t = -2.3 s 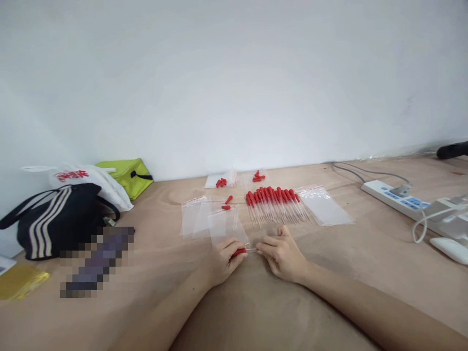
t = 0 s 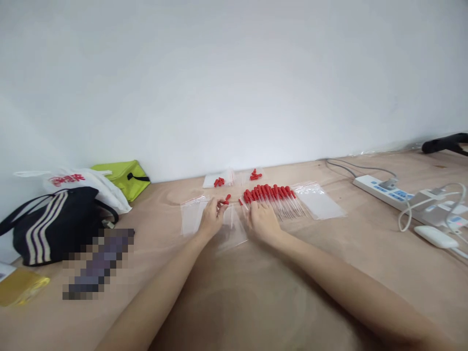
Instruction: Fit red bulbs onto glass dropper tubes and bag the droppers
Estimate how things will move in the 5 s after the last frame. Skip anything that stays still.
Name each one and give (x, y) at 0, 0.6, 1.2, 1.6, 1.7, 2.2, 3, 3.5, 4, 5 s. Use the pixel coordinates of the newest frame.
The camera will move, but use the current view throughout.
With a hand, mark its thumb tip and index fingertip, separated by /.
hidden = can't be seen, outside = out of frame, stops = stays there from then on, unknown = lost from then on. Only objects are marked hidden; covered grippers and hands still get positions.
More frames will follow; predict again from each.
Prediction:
red rubber bulb: (220, 205) (233, 236) (237, 238) (240, 244) (239, 244) (238, 247) (244, 202) (242, 200) (242, 200) hidden
clear glass dropper tube: (244, 221) (253, 235) (250, 240) (252, 241) (252, 242) (252, 245) (247, 214) hidden hidden hidden
left hand: (225, 206)/(227, 202) (236, 237)/(235, 233) (238, 239)/(243, 236) (243, 245)/(245, 249) (243, 245)/(244, 248) (245, 247)/(245, 251) (230, 235)/(228, 223) (227, 236)/(227, 222) (227, 236)/(227, 223) (228, 197)/(231, 195)
right hand: (249, 213)/(251, 213) (263, 240)/(260, 241) (262, 242)/(257, 245) (264, 237)/(256, 242) (264, 238)/(257, 243) (258, 244)/(256, 249) (252, 211)/(251, 207) (239, 209)/(242, 210) unknown

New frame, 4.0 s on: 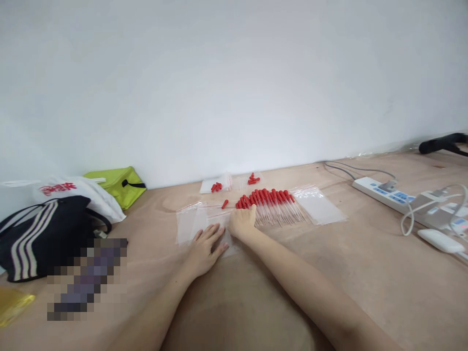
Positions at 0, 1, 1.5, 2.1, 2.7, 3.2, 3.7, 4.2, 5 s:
red rubber bulb: (224, 204) (220, 207) (239, 250) (240, 249) (242, 253) (241, 252) (242, 256) (240, 258) (239, 254)
clear glass dropper tube: hidden (261, 241) (257, 245) (255, 245) (254, 249) stops
left hand: (225, 244)/(225, 230) (226, 203)/(228, 200) (241, 252)/(236, 250) (244, 250)/(247, 245) (244, 251)/(247, 252) (246, 253)/(248, 253) (246, 255)/(248, 258) (248, 256)/(248, 259) (247, 255)/(247, 253)

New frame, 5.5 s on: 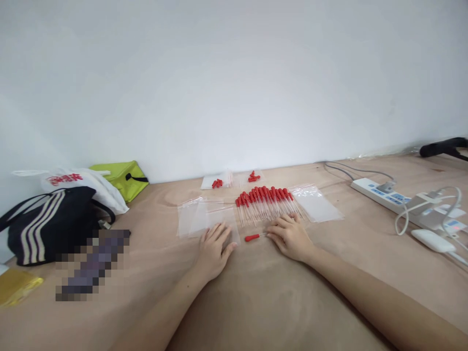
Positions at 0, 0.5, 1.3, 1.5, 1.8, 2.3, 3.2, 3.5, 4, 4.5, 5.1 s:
red rubber bulb: (252, 238) (253, 230) (286, 203) (288, 202) (291, 201) (295, 213) (295, 215) (291, 218) (294, 216) (280, 228) (276, 237)
clear glass dropper tube: (265, 235) (266, 231) (279, 220) (283, 218) (282, 221) (279, 228) (279, 228) (274, 230) (277, 229) (264, 238) (259, 244)
clear zip bag: (222, 226) (221, 229) (231, 256) (239, 255) (241, 254) (248, 251) stops
left hand: (233, 243)/(233, 228) (231, 248)/(232, 237) (244, 278)/(247, 251) (247, 277)/(255, 258) (242, 266)/(249, 252) (249, 266)/(257, 250) (250, 267)/(257, 251) (250, 267)/(257, 245) (248, 264)/(264, 252) (249, 264)/(265, 251) (250, 264)/(261, 242)
right hand: (269, 234)/(266, 234) (266, 229)/(269, 231) (284, 206)/(286, 197) (284, 205)/(286, 195) (283, 212)/(296, 195) (285, 218)/(294, 207) (286, 219)/(295, 210) (284, 221)/(289, 216) (289, 218)/(293, 216) (277, 232)/(282, 228) (276, 241)/(279, 237)

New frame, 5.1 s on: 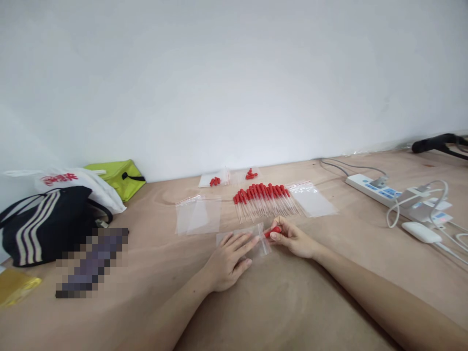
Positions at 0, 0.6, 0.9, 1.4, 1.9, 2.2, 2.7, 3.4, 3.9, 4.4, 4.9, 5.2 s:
red rubber bulb: (273, 232) (273, 232) (268, 239) (264, 244) stops
clear glass dropper tube: (257, 240) (257, 242) (252, 246) (248, 249) stops
clear zip bag: (244, 245) (249, 244) (247, 246) (249, 244) (251, 243) stops
glass dropper with red bulb: hidden hidden hidden hidden hidden hidden (285, 195) (272, 227) (255, 238) stops
glass dropper with red bulb: hidden hidden hidden hidden hidden hidden hidden hidden hidden hidden (283, 198) (293, 211)
left hand: (248, 259)/(258, 238) (239, 254)/(245, 246) (237, 258)/(243, 245) (236, 259)/(241, 246) (236, 254)/(241, 252) (236, 255)/(241, 251) (237, 256)/(242, 251) (236, 255)/(239, 234) (235, 254)/(240, 236) (237, 255)/(248, 245) (237, 255)/(246, 241) (237, 255)/(246, 241)
right hand: (273, 236)/(275, 232) (272, 238)/(272, 238) (272, 243)/(265, 240) (271, 244)/(273, 244) (278, 206)/(278, 205) (274, 197)/(273, 190) (281, 197)/(291, 179) (283, 220)/(283, 219) (271, 234)/(264, 235) (269, 199)/(267, 192) (280, 201)/(287, 182) (291, 210)/(302, 200)

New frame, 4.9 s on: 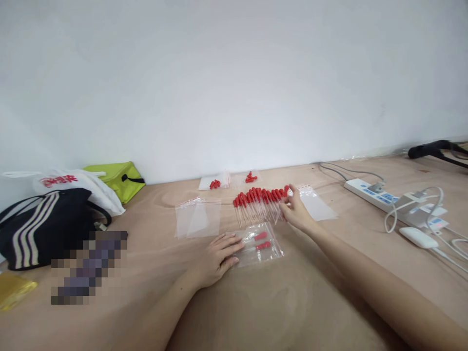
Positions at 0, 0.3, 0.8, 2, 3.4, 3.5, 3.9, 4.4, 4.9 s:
glass dropper with red bulb: (283, 202) (293, 215) (268, 230) (255, 243) stops
glass dropper with red bulb: hidden hidden hidden hidden (287, 219) (281, 220) (259, 235) (255, 238) (255, 238)
right hand: (280, 205)/(287, 186) (291, 214)/(302, 204) (275, 227)/(278, 225) (271, 230)/(269, 231) (286, 216)/(293, 207) (286, 216)/(287, 211) (267, 232)/(270, 231) (267, 213)/(267, 214) (257, 200)/(256, 192)

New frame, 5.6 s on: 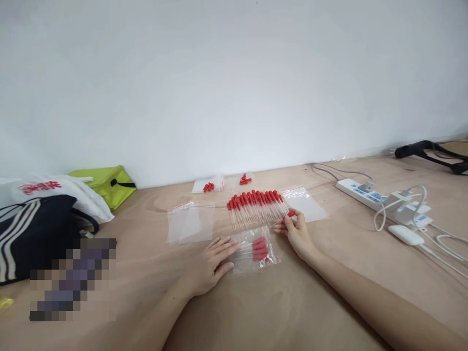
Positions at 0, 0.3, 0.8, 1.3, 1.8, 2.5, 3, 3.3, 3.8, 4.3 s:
red rubber bulb: (260, 256) (260, 256) (261, 257) (261, 258) (263, 268) (244, 253) (224, 233) (215, 223) stops
clear glass dropper tube: (244, 259) (244, 259) (245, 260) (245, 262) (245, 274) (228, 248) hidden hidden hidden hidden
clear zip bag: (249, 251) (249, 248) (249, 250) (250, 251) (248, 261) (237, 239) (206, 221) stops
glass dropper with red bulb: (252, 253) (252, 253) (252, 253) (252, 254) (253, 264) (237, 245) hidden hidden hidden hidden
glass dropper with red bulb: (252, 248) (252, 248) (251, 249) (251, 250) (252, 258) (238, 241) hidden hidden hidden hidden
glass dropper with red bulb: (251, 243) (251, 243) (250, 245) (250, 246) (250, 253) (238, 236) hidden hidden hidden hidden
glass dropper with red bulb: (284, 217) (267, 228) (250, 240) (249, 241) (249, 247) (239, 231) hidden hidden hidden hidden
clear zip bag: (197, 223) (197, 223) (197, 223) (197, 223) (197, 223) (197, 217) (212, 223) (244, 245) (253, 249) (253, 250)
left hand: (233, 264)/(243, 246) (232, 264)/(240, 243) (232, 263)/(240, 242) (231, 262)/(240, 244) (209, 238)/(209, 229) (194, 228)/(195, 231) (201, 242)/(206, 242) (225, 262)/(230, 270) (243, 274)/(249, 252) (242, 274)/(249, 253)
right hand: (285, 214)/(289, 212) (273, 224)/(277, 224) (259, 235)/(261, 239) (264, 228)/(263, 233) (265, 245)/(269, 248) (253, 230)/(256, 233) (216, 230)/(214, 229) (267, 227)/(263, 232) (276, 209)/(275, 208) (273, 203)/(272, 199)

